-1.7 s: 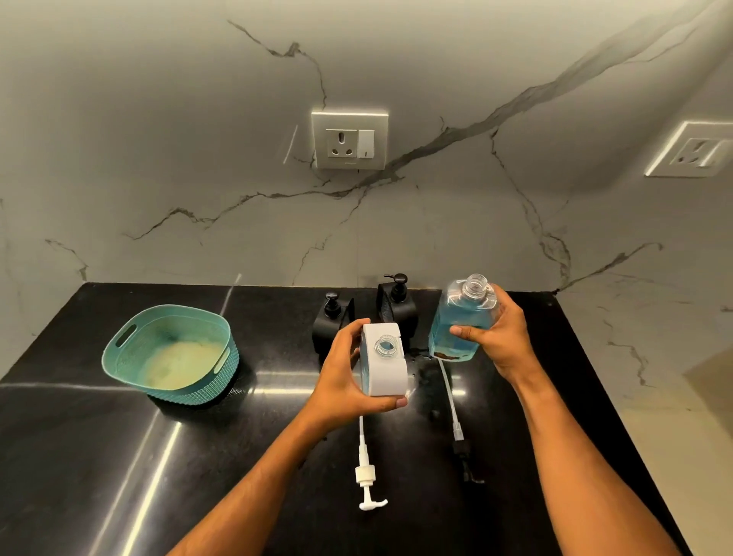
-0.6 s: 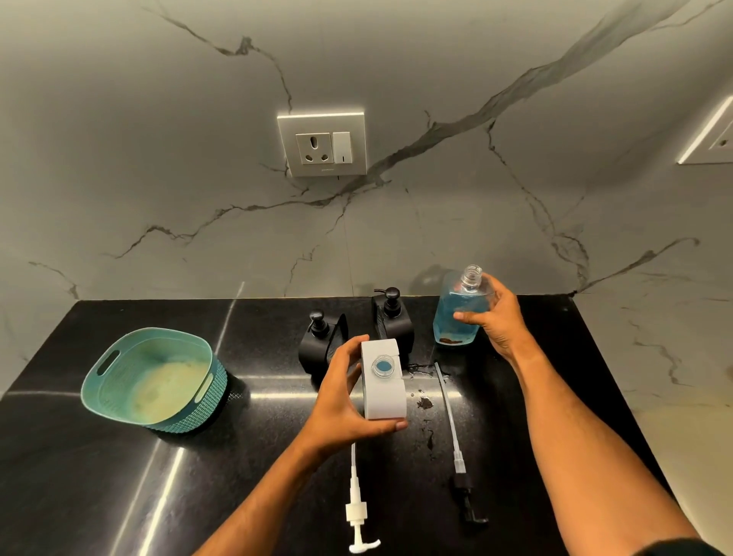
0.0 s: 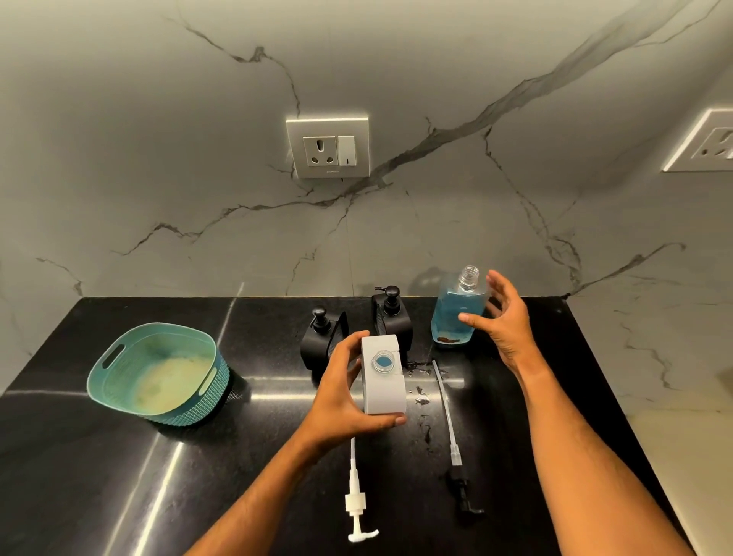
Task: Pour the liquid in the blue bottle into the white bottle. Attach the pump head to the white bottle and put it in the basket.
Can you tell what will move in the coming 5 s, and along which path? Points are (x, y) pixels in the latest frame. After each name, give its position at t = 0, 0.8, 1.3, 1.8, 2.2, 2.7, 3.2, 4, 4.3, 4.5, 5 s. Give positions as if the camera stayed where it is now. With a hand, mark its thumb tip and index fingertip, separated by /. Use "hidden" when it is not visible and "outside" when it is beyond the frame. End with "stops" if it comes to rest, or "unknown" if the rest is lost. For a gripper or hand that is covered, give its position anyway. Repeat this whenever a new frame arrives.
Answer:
white dispenser bottle: (383, 376) (324, 426) (299, 457) (308, 454) (314, 446) (318, 445) (326, 451) (331, 443) (332, 442) stops
white pump head: (355, 500) (355, 500) (352, 498) (370, 422) (345, 436) (334, 432) (324, 430) (324, 426) (328, 423) (329, 421) (334, 424)
left hand: (403, 414)/(368, 334) (346, 469)/(304, 384) (323, 501)/(283, 415) (332, 497)/(295, 415) (338, 488)/(302, 408) (341, 487)/(307, 407) (350, 486)/(318, 404) (349, 480)/(319, 401) (353, 477)/(320, 396) (352, 476)/(320, 392) (354, 478)/(323, 391)
right hand: (460, 318)/(486, 276) (370, 439)/(378, 438) (343, 504)/(361, 482) (364, 427)/(377, 424) (340, 444)/(342, 427) (328, 440)/(323, 418) (320, 443)/(318, 413) (320, 451)/(333, 380) (321, 444)/(327, 409) (318, 450)/(333, 418) (329, 446)/(333, 406)

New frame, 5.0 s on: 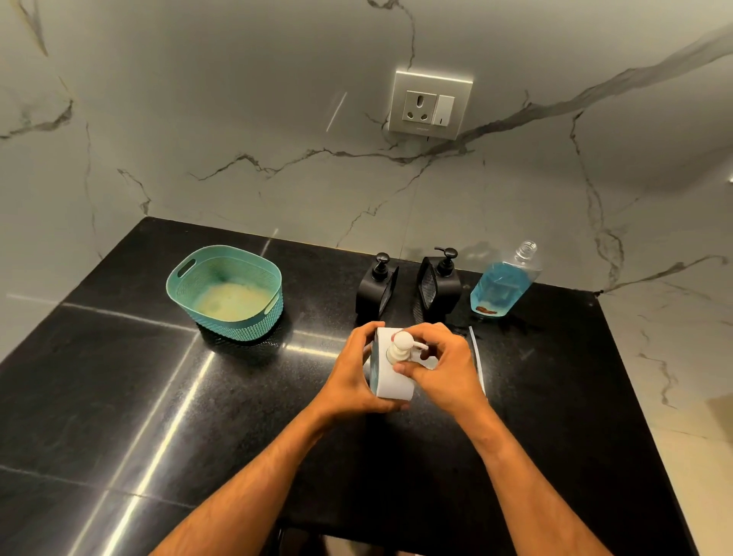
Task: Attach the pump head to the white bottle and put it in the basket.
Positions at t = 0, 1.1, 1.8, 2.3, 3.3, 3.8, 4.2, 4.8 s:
white dispenser bottle: (391, 367) (392, 358) (374, 347) (343, 328) (242, 272) (247, 283) (249, 285) (255, 291)
white pump head: (401, 347) (405, 334) (378, 328) (348, 307) (243, 246) (248, 261) (248, 264) (252, 277)
left hand: (404, 401)/(383, 325) (415, 392)/(385, 320) (387, 383)/(363, 306) (355, 364)/(335, 287) (246, 310)/(228, 275) (240, 314)/(237, 291) (244, 312)/(235, 289) (241, 310)/(248, 285)
right hand: (392, 367)/(400, 334) (390, 349)/(409, 325) (361, 360)/(383, 293) (331, 356)/(347, 282) (215, 284)/(257, 247) (230, 302)/(260, 269) (231, 300)/(254, 267) (241, 299)/(258, 273)

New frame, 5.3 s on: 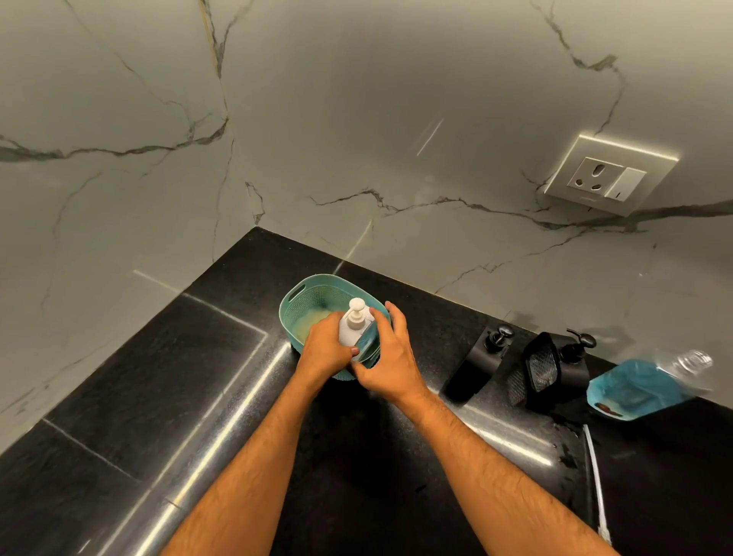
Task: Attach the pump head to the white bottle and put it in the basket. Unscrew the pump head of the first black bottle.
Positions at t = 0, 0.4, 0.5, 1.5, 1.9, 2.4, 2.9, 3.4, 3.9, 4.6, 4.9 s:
black dispenser bottle: (481, 361) (481, 361) (481, 361) (481, 361) (481, 361) (481, 361) (481, 361) (495, 358) (521, 401) (505, 436) (506, 440)
black pump head: (498, 339) (498, 339) (498, 339) (498, 339) (498, 339) (498, 339) (498, 339) (502, 338) (543, 380) (541, 417) (540, 420)
left hand: (357, 350)/(349, 320) (364, 357)/(350, 324) (366, 355)/(354, 323) (365, 351)/(340, 315) (401, 379)/(375, 335) (498, 403)/(473, 351) (504, 381)/(465, 333) (503, 378)/(490, 346) (529, 424)/(523, 397) (508, 462)/(507, 425) (512, 469)/(511, 427)
right hand: (348, 361)/(369, 309) (351, 370)/(379, 308) (352, 370)/(380, 305) (361, 366)/(389, 304) (395, 377)/(426, 321) (491, 414)/(522, 364) (493, 391)/(528, 347) (512, 383)/(528, 339) (515, 382)/(543, 382) (510, 427)/(540, 381) (520, 430)/(553, 364)

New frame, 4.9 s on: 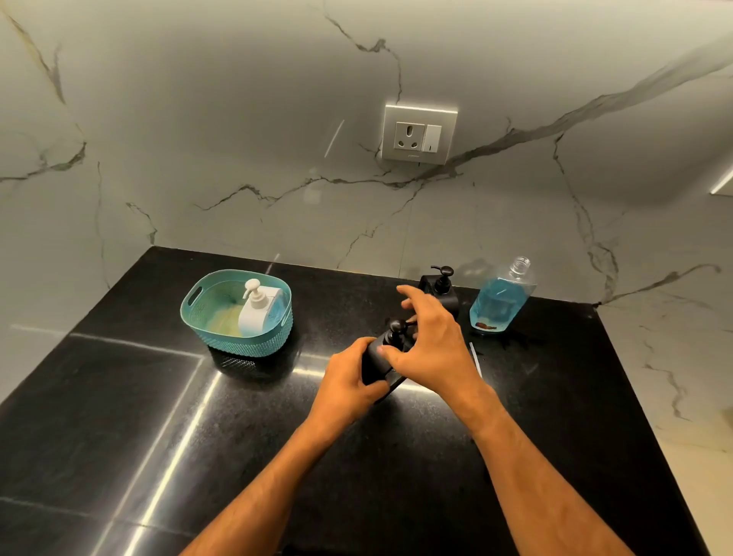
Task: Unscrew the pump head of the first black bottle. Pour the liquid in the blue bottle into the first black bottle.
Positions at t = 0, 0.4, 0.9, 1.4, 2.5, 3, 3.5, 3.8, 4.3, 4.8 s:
black dispenser bottle: (384, 360) (382, 359) (383, 358) (386, 355) (372, 354) (372, 359) (373, 356) (375, 352) (394, 337) (409, 323)
black pump head: (396, 332) (397, 332) (399, 331) (413, 311) (444, 373) (436, 408) (435, 407) (433, 405) (429, 421) (429, 421)
left hand: (389, 381)/(384, 348) (391, 378)/(384, 347) (397, 379)/(388, 347) (388, 378)/(381, 343) (389, 378)/(368, 346) (392, 383)/(369, 350) (392, 380)/(369, 348) (396, 375)/(371, 342) (415, 359)/(389, 327) (429, 343)/(406, 313)
right hand: (383, 345)/(399, 287) (379, 343)/(408, 280) (392, 346)/(400, 282) (403, 322)/(404, 294) (437, 378)/(447, 373) (424, 423)/(437, 403) (420, 418)/(438, 396) (422, 401)/(444, 381) (468, 350)/(486, 333) (493, 320)/(532, 294)

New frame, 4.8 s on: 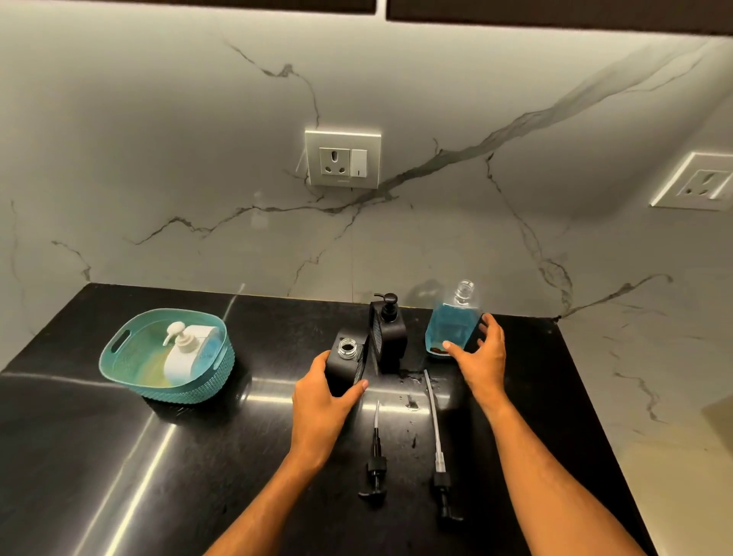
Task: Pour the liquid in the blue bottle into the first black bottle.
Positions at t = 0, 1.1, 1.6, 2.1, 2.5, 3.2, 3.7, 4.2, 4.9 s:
clear bottle of blue liquid: (454, 324) (452, 333) (446, 334) (390, 367) (376, 384) (398, 397) (401, 393) (401, 389) (405, 385)
black dispenser bottle: (346, 361) (342, 354) (330, 366) (308, 393) (299, 406) (304, 410) stops
left hand: (367, 384)/(343, 351) (364, 375)/(338, 345) (355, 390)/(329, 354) (331, 421)/(312, 389) (319, 433)/(297, 405) (326, 438)/(301, 403) (327, 440)/(302, 402) (327, 437)/(302, 401) (328, 435)/(304, 399)
right hand: (443, 347)/(483, 317) (437, 337)/(460, 316) (422, 339)/(455, 310) (371, 384)/(405, 339) (365, 404)/(392, 355) (376, 416)/(391, 361) (375, 415)/(390, 359) (375, 411)/(387, 357) (377, 407)/(388, 354)

